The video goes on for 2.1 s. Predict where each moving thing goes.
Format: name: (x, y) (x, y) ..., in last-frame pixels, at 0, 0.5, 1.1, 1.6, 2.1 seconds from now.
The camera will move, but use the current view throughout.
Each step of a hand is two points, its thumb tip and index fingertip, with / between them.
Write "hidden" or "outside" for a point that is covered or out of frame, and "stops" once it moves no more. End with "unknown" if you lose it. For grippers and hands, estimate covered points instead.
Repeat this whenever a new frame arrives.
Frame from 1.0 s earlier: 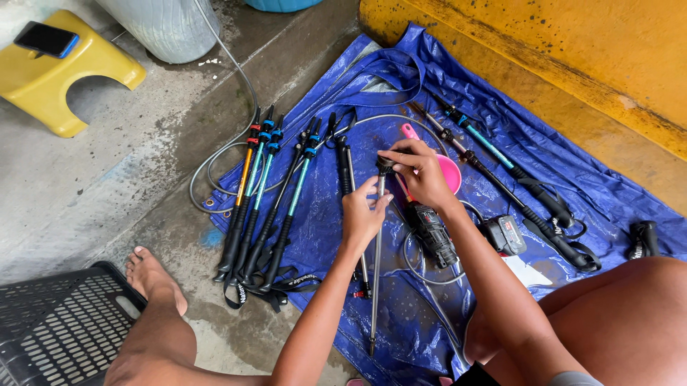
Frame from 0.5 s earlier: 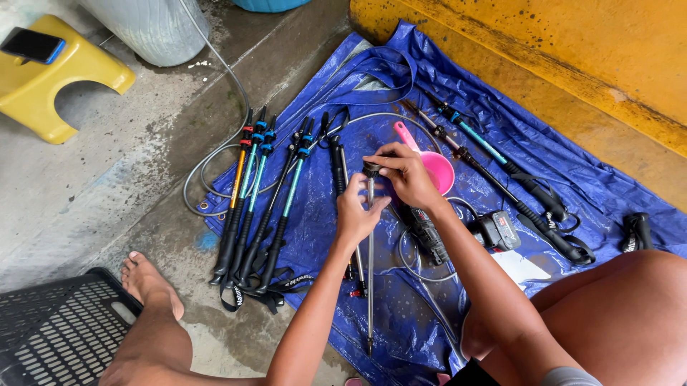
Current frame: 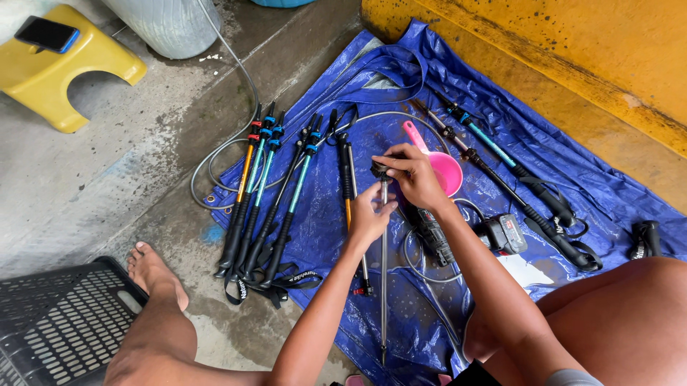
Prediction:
silver trekking pole section: (384, 264) (380, 267) (377, 259) (376, 250) (379, 254)
small black scrubbing sponge: (381, 169) (383, 171) (395, 166) (419, 160) (424, 180)
left hand: (395, 204)/(390, 181) (385, 194)/(380, 178) (375, 189)/(375, 176) (381, 197)/(374, 174) (383, 197)/(387, 187)
right hand: (385, 170)/(375, 157) (373, 178)/(366, 173) (390, 171)/(388, 156) (416, 155)/(416, 148) (417, 184)/(418, 185)

